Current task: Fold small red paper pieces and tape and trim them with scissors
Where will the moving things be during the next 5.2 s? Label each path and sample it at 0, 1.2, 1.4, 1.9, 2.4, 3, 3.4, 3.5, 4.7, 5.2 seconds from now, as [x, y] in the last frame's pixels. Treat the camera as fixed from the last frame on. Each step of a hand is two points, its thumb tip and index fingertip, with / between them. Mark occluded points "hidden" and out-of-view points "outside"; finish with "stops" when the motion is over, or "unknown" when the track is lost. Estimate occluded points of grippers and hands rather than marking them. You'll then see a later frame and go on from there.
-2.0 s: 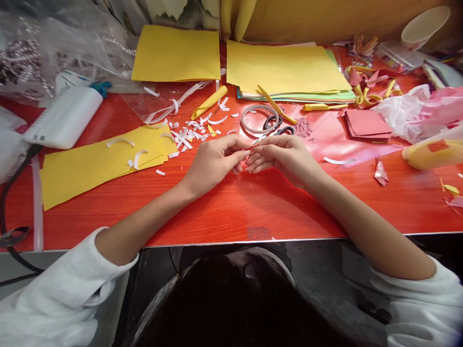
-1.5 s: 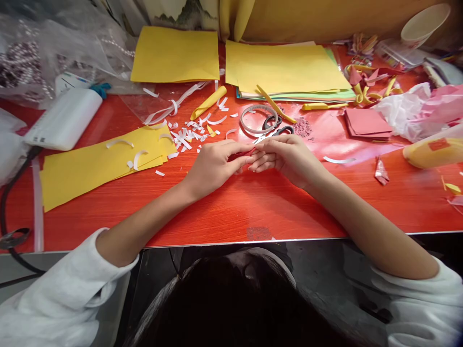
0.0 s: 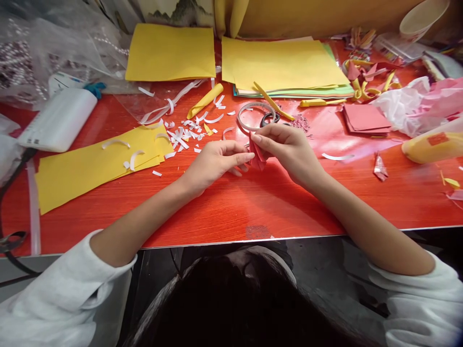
small folded red paper: [258, 152] [243, 158] [243, 157] [242, 155] [241, 156] [241, 160] [242, 160] [241, 160] stops
left hand: [256, 154]/[254, 161] [244, 140]/[242, 148] [244, 142]/[243, 152] [239, 135]/[240, 149] [240, 142]/[239, 152] [245, 144]/[236, 160] [243, 145]/[236, 161] [242, 142]/[236, 160] [245, 144]/[241, 157] [243, 143]/[239, 153]
right hand: [252, 137]/[255, 150] [245, 158]/[236, 154] [241, 162]/[243, 171] [239, 159]/[247, 171] [239, 161]/[245, 171] [238, 162]/[241, 172] [238, 162]/[244, 174] [238, 162]/[246, 174] [239, 157]/[238, 167] [240, 156]/[239, 165]

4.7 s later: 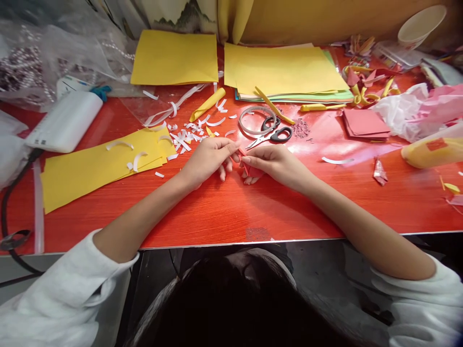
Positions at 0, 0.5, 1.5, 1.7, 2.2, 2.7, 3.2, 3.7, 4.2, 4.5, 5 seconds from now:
left hand: [246, 147]/[242, 159] [245, 146]/[240, 155] [242, 155]/[242, 157] [241, 153]/[240, 157] [242, 150]/[240, 157] [237, 150]/[238, 156] [240, 151]/[239, 155] [245, 157]/[243, 157] [240, 155]/[240, 160] [241, 149]/[241, 158] [239, 149]/[236, 158]

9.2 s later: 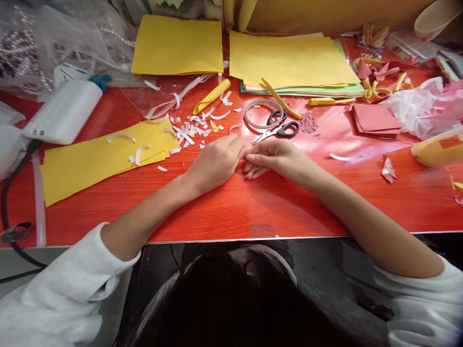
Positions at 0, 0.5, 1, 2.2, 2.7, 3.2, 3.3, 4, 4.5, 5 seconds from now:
small folded red paper: [245, 156] [243, 152] [246, 153] [249, 147] [248, 154] stops
left hand: [245, 150]/[239, 158] [239, 142]/[233, 153] [247, 146]/[242, 156] [245, 132]/[241, 143] [247, 138]/[240, 150] [254, 147]/[241, 157] [253, 144]/[237, 156] [250, 136]/[232, 155] [244, 130]/[231, 150] [245, 136]/[240, 148]
right hand: [243, 156]/[246, 163] [243, 159]/[247, 168] [244, 161]/[245, 169] [252, 158]/[259, 170] [245, 166]/[253, 175] [246, 166]/[249, 177] [247, 166]/[250, 178] [252, 165]/[252, 178] [248, 166]/[254, 177] [255, 158]/[254, 174]

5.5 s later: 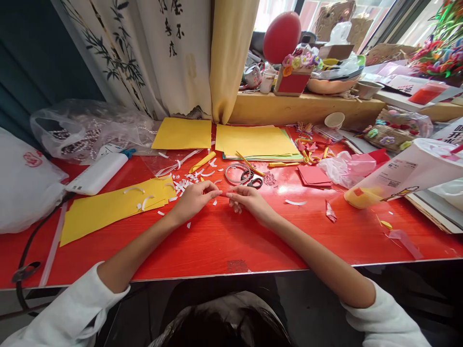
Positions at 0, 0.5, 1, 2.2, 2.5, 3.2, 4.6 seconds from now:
small folded red paper: [224, 195] [228, 195] [225, 201] [221, 200] [222, 200] [222, 203] [225, 207]
left hand: [221, 191]/[219, 195] [226, 194]/[224, 200] [226, 196]/[223, 198] [222, 192]/[216, 196] [223, 192]/[217, 196] [223, 190]/[216, 193] [228, 201]/[221, 206]
right hand: [227, 194]/[228, 198] [228, 192]/[230, 201] [220, 206]/[223, 216] [221, 209]/[224, 213] [222, 211]/[220, 208] [223, 213]/[228, 222] [222, 207]/[228, 213]

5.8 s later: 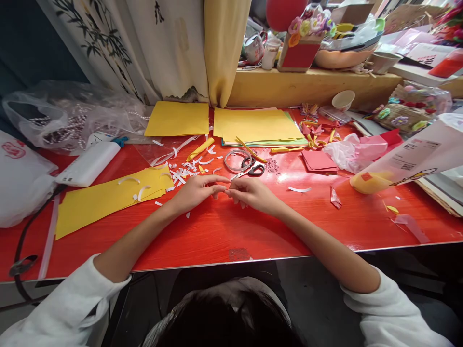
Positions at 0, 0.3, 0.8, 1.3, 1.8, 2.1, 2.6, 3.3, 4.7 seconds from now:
small folded red paper: [227, 189] [224, 188] [219, 206] [222, 203] [222, 203] [222, 203] [222, 203] [222, 203] [233, 216]
thin roll of tape: [238, 160] [238, 160] [238, 160] [238, 160] [234, 159] [225, 169] [228, 169] [248, 159] [272, 168]
left hand: [226, 188]/[228, 188] [223, 178]/[224, 184] [207, 174]/[210, 174] [214, 182]/[217, 174] [219, 178]/[218, 163] [219, 175]/[218, 161] [221, 177]/[220, 175] [221, 178]/[220, 180] [233, 224]/[226, 218]
right hand: [228, 192]/[234, 199] [228, 186]/[234, 195] [231, 202]/[241, 207] [244, 182]/[237, 175] [243, 171]/[240, 172] [231, 187]/[229, 180] [230, 185]/[230, 184] [239, 177]/[231, 168] [265, 155]/[262, 156]

